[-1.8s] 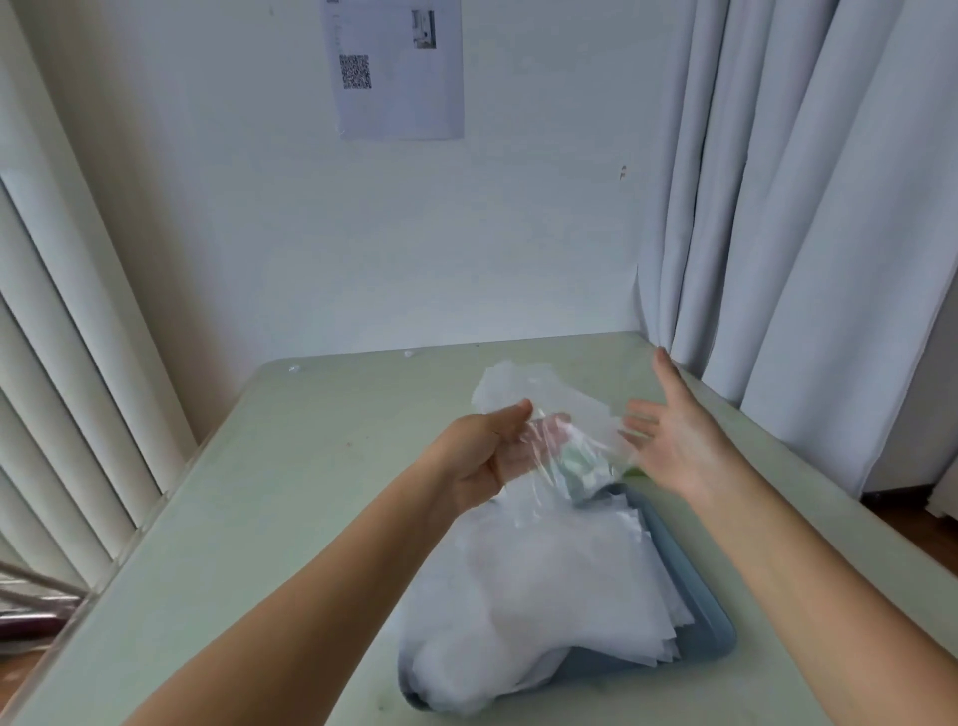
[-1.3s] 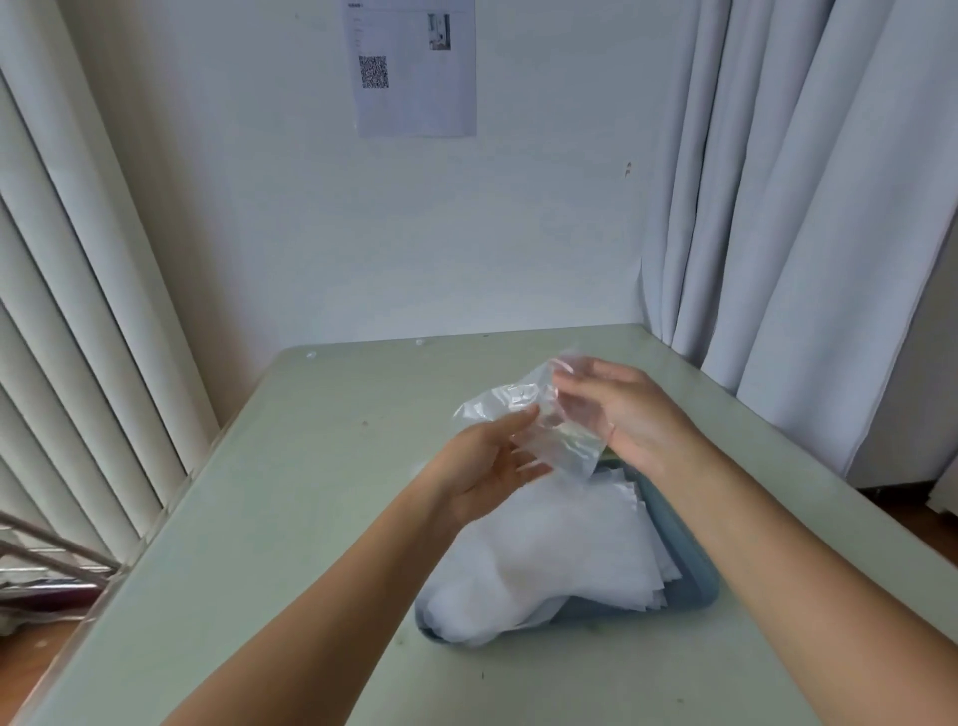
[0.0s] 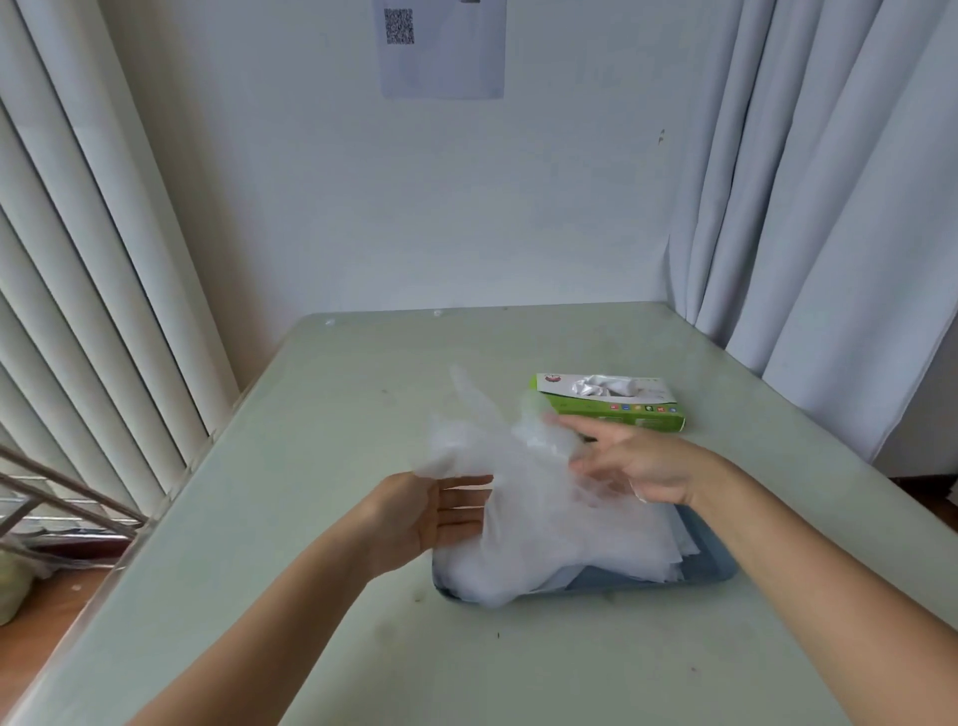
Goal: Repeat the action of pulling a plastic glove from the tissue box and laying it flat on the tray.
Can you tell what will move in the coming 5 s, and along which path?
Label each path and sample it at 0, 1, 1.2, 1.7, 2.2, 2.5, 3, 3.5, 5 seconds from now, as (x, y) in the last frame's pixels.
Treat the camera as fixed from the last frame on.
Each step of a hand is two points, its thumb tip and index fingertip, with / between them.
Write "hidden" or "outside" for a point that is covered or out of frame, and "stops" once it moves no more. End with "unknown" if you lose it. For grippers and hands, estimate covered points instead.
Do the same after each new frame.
clear plastic glove: (521, 472) (566, 498) (562, 504) (562, 504) (562, 504) (562, 504) (562, 504) (562, 504) hidden
clear plastic glove: hidden hidden hidden hidden hidden hidden hidden (614, 393) (659, 391)
left hand: (456, 466)/(491, 483) (571, 515)/(551, 460) (584, 526)/(554, 461) (559, 528)/(522, 457) (501, 481)/(467, 428) (598, 384)/(575, 340) (602, 408)/(563, 380) (595, 409)/(570, 378) (647, 363)/(646, 387)
right hand: (568, 472)/(541, 425) (589, 487)/(580, 431) (591, 449)/(566, 409) (580, 524)/(567, 460) (589, 450)/(607, 460) (617, 359)/(624, 378) (600, 395)/(627, 416) (615, 392)/(618, 390) (647, 312)/(649, 317)

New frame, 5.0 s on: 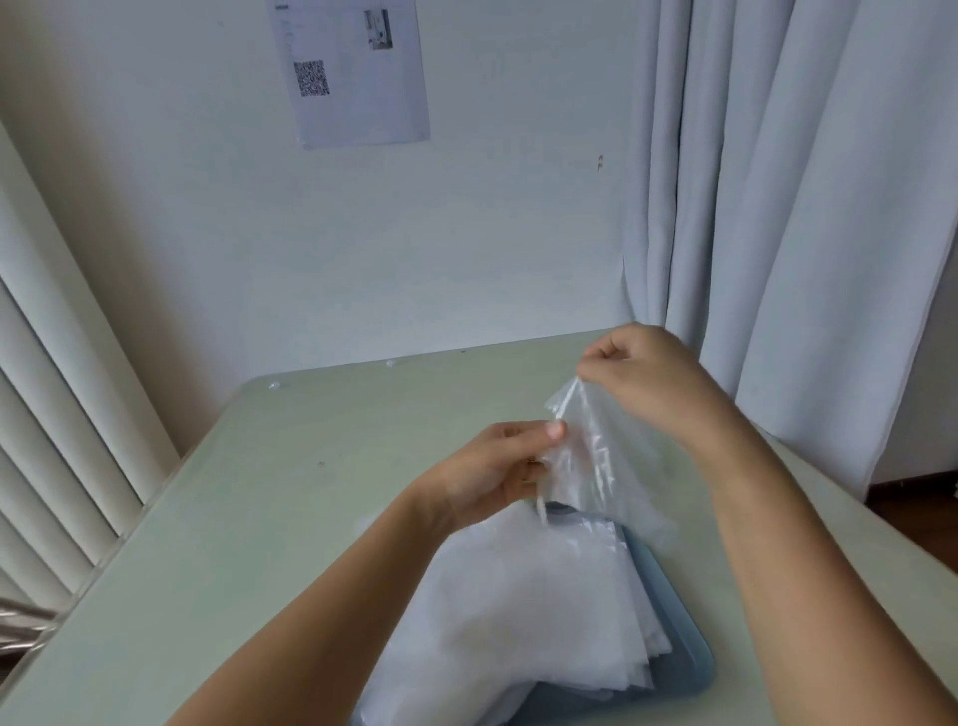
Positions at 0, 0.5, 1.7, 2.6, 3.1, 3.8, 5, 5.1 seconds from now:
clear plastic glove: (599, 457) (509, 465) (600, 452) (522, 426) (563, 462) (510, 587) stops
left hand: (576, 429)/(588, 448) (481, 436)/(506, 431) (566, 435)/(582, 445) (514, 403)/(530, 407) (490, 507)/(516, 521) (432, 518)/(452, 529) (505, 668)/(522, 603) (506, 672)/(526, 608)
right hand: (576, 364)/(581, 368) (573, 473)/(529, 475) (641, 379)/(636, 424) (619, 461)/(602, 446) (556, 442)/(539, 436) (540, 604)/(514, 566) (525, 581)/(544, 582) (504, 546)/(540, 563)

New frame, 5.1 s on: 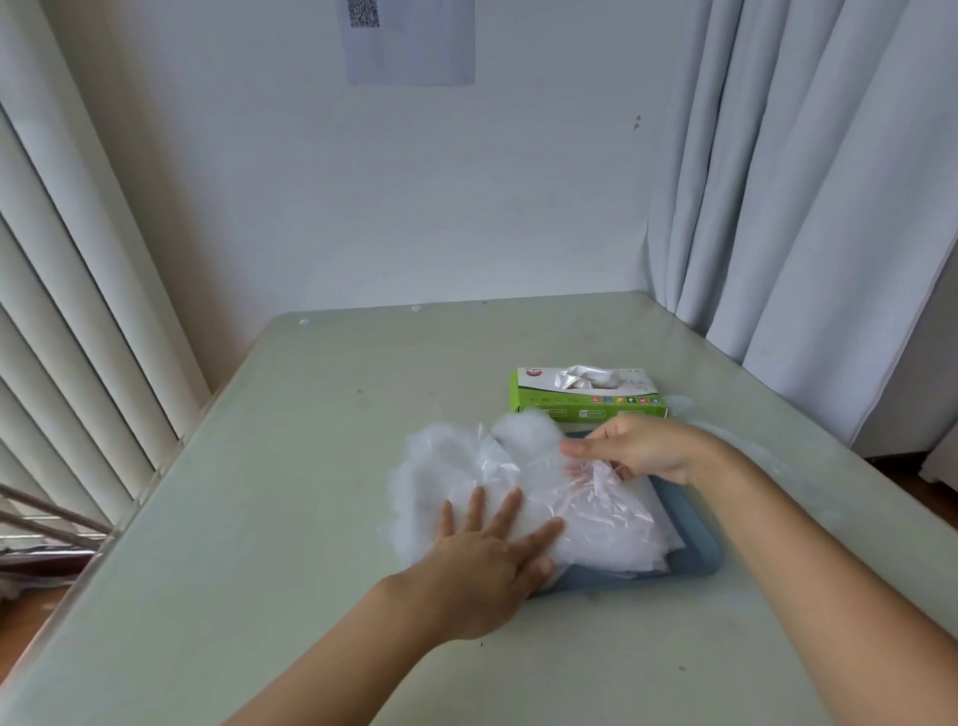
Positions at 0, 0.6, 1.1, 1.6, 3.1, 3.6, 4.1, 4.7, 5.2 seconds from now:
clear plastic glove: (756, 467) (756, 467) (756, 467) (756, 467) hidden (526, 479) (548, 480) (526, 511) (517, 506)
left hand: (548, 554)/(562, 510) (546, 555)/(547, 500) (522, 551)/(518, 502) (516, 489)/(524, 441) unknown
right hand: (553, 453)/(572, 478) (564, 421)/(549, 396) (545, 540)/(522, 470) (562, 542)/(577, 453) unknown

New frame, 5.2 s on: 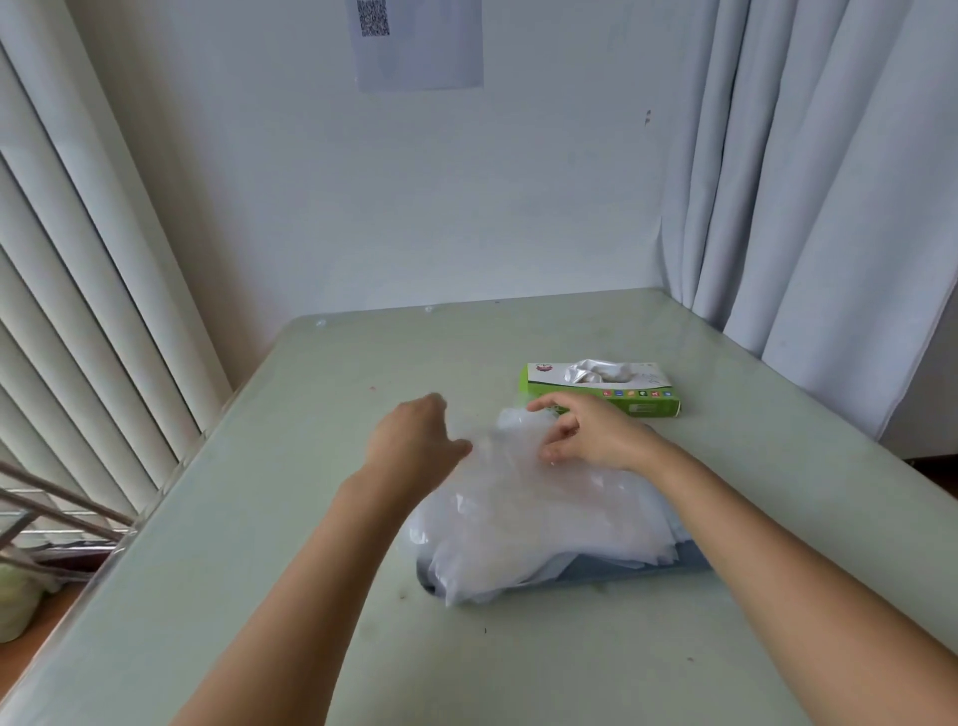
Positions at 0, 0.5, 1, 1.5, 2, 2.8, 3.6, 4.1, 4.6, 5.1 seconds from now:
clear plastic glove: (524, 497) (520, 469) (534, 467) (546, 502) (546, 502) (546, 502) (546, 502) hidden hidden hidden
clear plastic glove: hidden hidden hidden hidden hidden hidden (595, 374) (602, 364) (605, 343) (657, 308)
left hand: (463, 439)/(443, 405) (567, 495)/(582, 478) (558, 516)/(558, 487) (522, 498)/(529, 460) (563, 423)/(563, 402) (576, 389)/(565, 360) (593, 406)/(564, 363) (590, 407)/(566, 366) (588, 408)/(572, 385) (514, 347)/(535, 320)
right hand: (540, 460)/(528, 413) (564, 464)/(516, 410) (546, 411)/(526, 349) (581, 533)/(544, 462) (598, 545)/(554, 455) (583, 365)/(620, 375) (605, 369)/(611, 363) (621, 352)/(624, 348) (613, 297)/(611, 297) (689, 227)/(682, 228)

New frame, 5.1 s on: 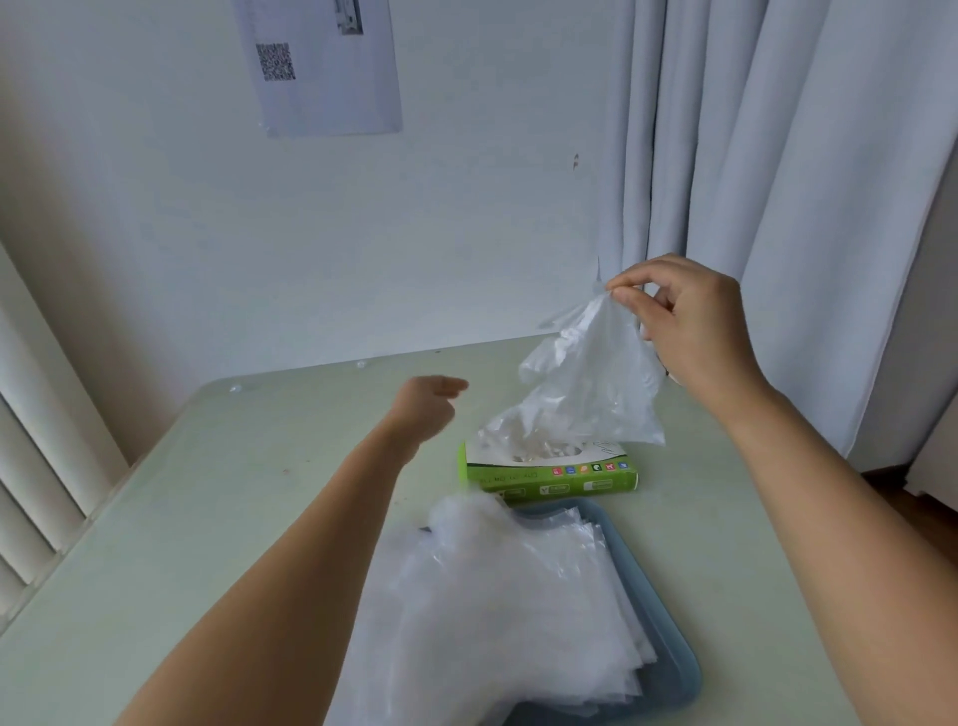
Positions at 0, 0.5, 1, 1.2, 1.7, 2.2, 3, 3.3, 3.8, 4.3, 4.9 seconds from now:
clear plastic glove: (591, 377) (571, 400) (539, 423) (540, 428) (497, 401) (450, 333) (445, 436) (441, 451) (455, 577) (450, 627) (502, 623)
left hand: (443, 417)/(466, 384) (552, 371)/(549, 379) (488, 365)/(499, 372) (462, 376)/(472, 383) (405, 345)/(420, 341) (418, 254)/(457, 233) (383, 372)/(414, 361) (345, 410)/(366, 395) (363, 590)/(381, 570) (357, 555)/(375, 582) (536, 665)/(517, 610)
right hand: (617, 287)/(610, 289) (564, 322)/(589, 268) (599, 401)/(598, 400) (582, 416)/(616, 425) (632, 433)/(636, 445) (582, 347)/(571, 336) (552, 445)/(549, 437) (541, 475)/(536, 475) (565, 549)/(552, 552) (569, 635)/(571, 634) (566, 651)/(573, 654)

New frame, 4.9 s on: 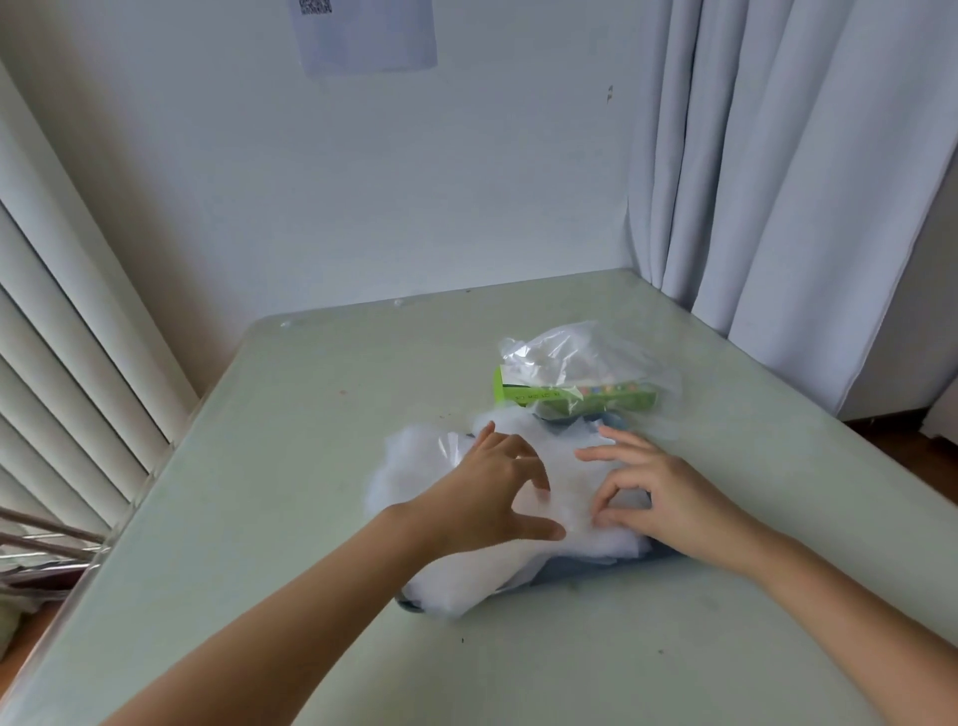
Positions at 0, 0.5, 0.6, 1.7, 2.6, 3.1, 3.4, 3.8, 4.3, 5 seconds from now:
clear plastic glove: (539, 501) (487, 464) (488, 494) (506, 498) (506, 498) (506, 498) hidden hidden hidden hidden
clear plastic glove: (587, 368) (587, 368) (587, 368) (587, 368) (623, 355) (621, 287) (559, 348) (518, 473) (535, 498) (520, 491)
left hand: (568, 527)/(551, 492) (502, 383)/(497, 388) (493, 392)/(488, 393) (547, 492)/(525, 430) (527, 405)/(492, 394) (573, 368)/(558, 295) (493, 358)/(493, 374) (458, 459)/(449, 451) (543, 467)/(538, 415) (513, 512)/(493, 439)
right hand: (591, 523)/(597, 523) (577, 432)/(569, 439) (566, 433)/(568, 446) (554, 499)/(554, 436) (693, 352)/(692, 360) (646, 278)/(641, 267) (624, 305)/(650, 298) (582, 471)/(587, 478) (575, 488)/(595, 491) (571, 511)/(572, 446)

